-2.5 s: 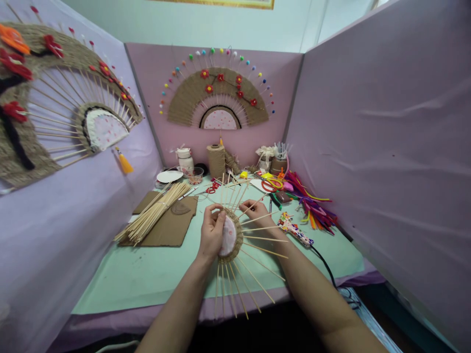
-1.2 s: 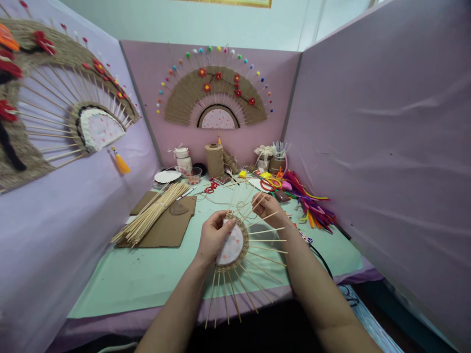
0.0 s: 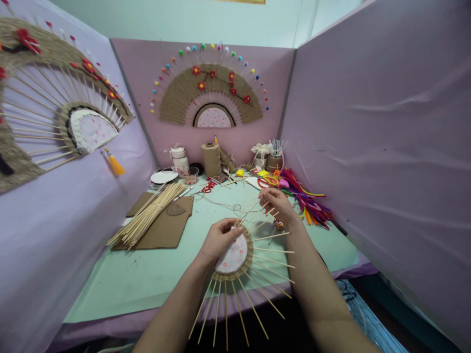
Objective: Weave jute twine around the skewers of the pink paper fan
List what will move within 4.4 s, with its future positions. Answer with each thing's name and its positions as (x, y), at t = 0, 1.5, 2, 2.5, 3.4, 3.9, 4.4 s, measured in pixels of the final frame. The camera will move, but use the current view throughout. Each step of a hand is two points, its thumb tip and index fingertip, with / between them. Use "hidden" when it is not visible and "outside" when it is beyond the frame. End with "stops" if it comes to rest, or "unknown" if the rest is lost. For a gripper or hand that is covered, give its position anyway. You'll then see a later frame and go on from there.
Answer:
pink paper fan with skewers: (234, 253) (228, 249) (228, 246) (227, 243) (224, 244) (224, 248) (222, 241)
jute twine strand: (253, 206) (233, 206) (238, 206) (236, 213) (247, 206) (249, 205) (243, 209)
left hand: (243, 228)/(243, 222) (235, 221)/(236, 218) (233, 220)/(233, 217) (230, 217)/(229, 212) (230, 218)/(229, 218) (232, 220)/(232, 222) (224, 214)/(223, 214)
right hand: (264, 192)/(261, 195) (239, 211)/(234, 205) (241, 205)/(240, 205) (236, 218)/(233, 217) (256, 198)/(259, 202) (257, 195)/(258, 196) (248, 206)/(249, 207)

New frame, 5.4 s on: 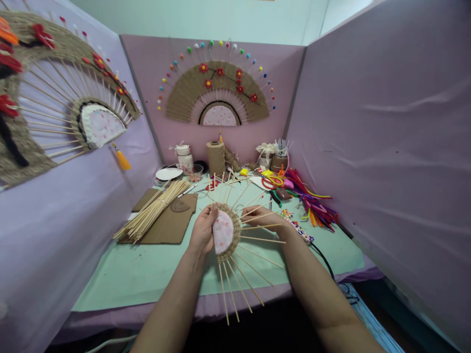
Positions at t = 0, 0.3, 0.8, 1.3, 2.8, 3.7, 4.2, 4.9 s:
pink paper fan with skewers: (224, 232) (223, 233) (225, 239) (221, 231) (219, 227) (221, 229) (219, 232) (213, 225)
jute twine strand: (241, 213) (242, 208) (252, 199) (245, 204) (236, 209) (238, 211) (249, 203) (237, 209)
left hand: (220, 207)/(217, 208) (222, 208)/(216, 206) (228, 213)/(223, 212) (217, 207)/(211, 206) (212, 204)/(205, 205) (213, 204)/(208, 206) (214, 206)/(207, 207) (204, 203)/(198, 205)
right hand: (240, 221)/(245, 224) (247, 208)/(247, 209) (266, 191)/(266, 188) (251, 201)/(250, 203) (240, 209)/(236, 212) (242, 213)/(239, 215) (259, 195)/(258, 192) (243, 211)/(241, 212)

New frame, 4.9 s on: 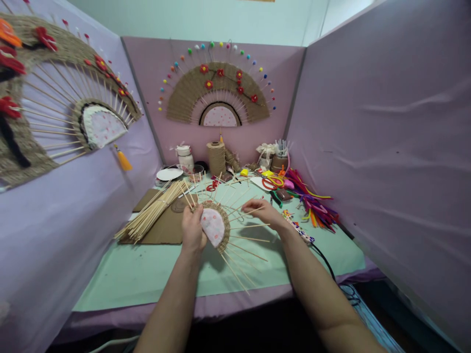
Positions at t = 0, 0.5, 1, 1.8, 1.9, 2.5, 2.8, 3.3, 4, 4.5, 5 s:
pink paper fan with skewers: (213, 226) (215, 225) (219, 222) (216, 219) (214, 218) (212, 218) (213, 221) (204, 214) (204, 214) (200, 214) (199, 214)
jute twine strand: (238, 210) (232, 218) (232, 210) (233, 208) (232, 209) (247, 201) (251, 199) (235, 221) (233, 222) (243, 203) (241, 202)
left hand: (205, 203)/(198, 206) (205, 205)/(201, 207) (210, 206)/(205, 206) (219, 211)/(215, 209) (218, 211)/(213, 208) (217, 210)/(214, 208) (219, 212)/(215, 210) (208, 206)/(204, 205) (205, 205)/(208, 200) (202, 204)/(200, 203) (202, 204)/(197, 204)
right hand: (244, 212)/(242, 213) (231, 230)/(225, 224) (228, 219)/(224, 210) (233, 213)/(232, 212) (234, 212)/(234, 213) (255, 195)/(257, 196) (261, 193)/(259, 194) (239, 224)/(242, 227) (239, 229)/(240, 232) (252, 199)/(252, 201) (253, 199)/(251, 200)

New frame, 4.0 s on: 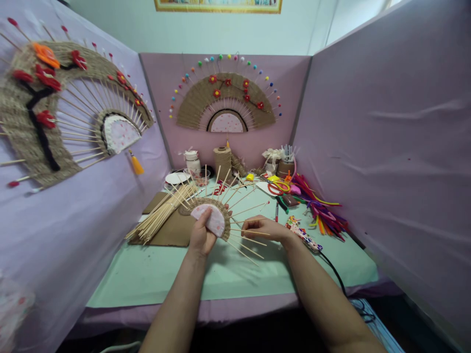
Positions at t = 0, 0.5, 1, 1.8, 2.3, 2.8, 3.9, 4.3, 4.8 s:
pink paper fan with skewers: (210, 218) (207, 217) (206, 217) (206, 217) (211, 218) (219, 213) (203, 210) (200, 210) (195, 210)
jute twine strand: (239, 227) (249, 207) (247, 206) (231, 234) (233, 223) (241, 218) (237, 216) (249, 202) (238, 212)
left hand: (212, 208)/(214, 204) (209, 208)/(207, 207) (208, 208)/(204, 207) (205, 207)/(206, 204) (210, 209)/(210, 208) (232, 215)/(228, 208) (216, 209)/(215, 203) (215, 208)/(212, 203) (206, 207)/(206, 202)
right hand: (245, 234)/(245, 236) (258, 204)/(258, 205) (259, 204)/(257, 204) (237, 240)/(236, 244) (234, 234)/(230, 226) (236, 225)/(234, 224) (241, 220)/(240, 221) (259, 201)/(258, 201) (246, 216)/(247, 218)

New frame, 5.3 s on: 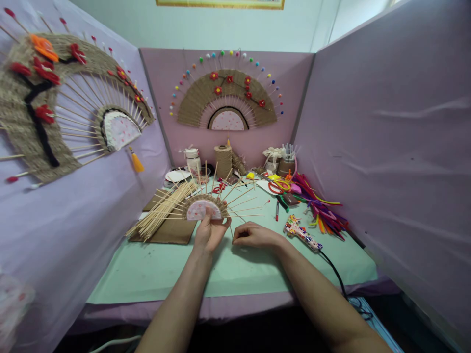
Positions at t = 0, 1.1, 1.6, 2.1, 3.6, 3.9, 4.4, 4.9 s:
pink paper fan with skewers: (204, 209) (199, 208) (195, 208) (194, 209) (198, 211) (204, 212) (206, 213) (201, 212)
jute twine strand: (232, 231) (242, 210) (243, 207) (235, 213) (226, 225) (223, 223) (225, 222) (228, 217)
left hand: (210, 205)/(215, 201) (207, 205)/(209, 200) (203, 204)/(205, 201) (201, 204)/(203, 201) (211, 205)/(207, 204) (218, 207)/(213, 208) (225, 209)/(222, 207) (218, 208)/(217, 208)
right hand: (235, 243)/(235, 246) (250, 208)/(249, 211) (255, 205)/(252, 206) (243, 217)/(242, 219) (231, 225)/(229, 220) (225, 224)/(226, 225) (225, 225)/(226, 224) (232, 222)/(229, 222)

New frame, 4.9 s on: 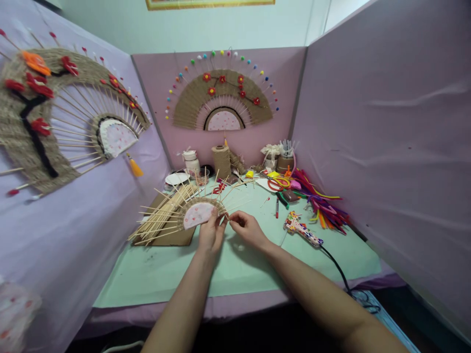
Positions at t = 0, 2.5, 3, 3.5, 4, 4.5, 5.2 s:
pink paper fan with skewers: (200, 214) hidden hidden (186, 219) (190, 217) stops
jute twine strand: (227, 217) hidden hidden (229, 208) (232, 213) (235, 211) (229, 243)
red and yellow scissors: (277, 181) (268, 176) (245, 241) (241, 241) (242, 238) (242, 237) (261, 195)
right hand: (231, 222)/(228, 221) (268, 177)/(271, 175) (242, 242)/(245, 244) (236, 245)/(244, 248) (236, 241)/(244, 244) (239, 239)/(247, 242) (261, 202)/(266, 200)

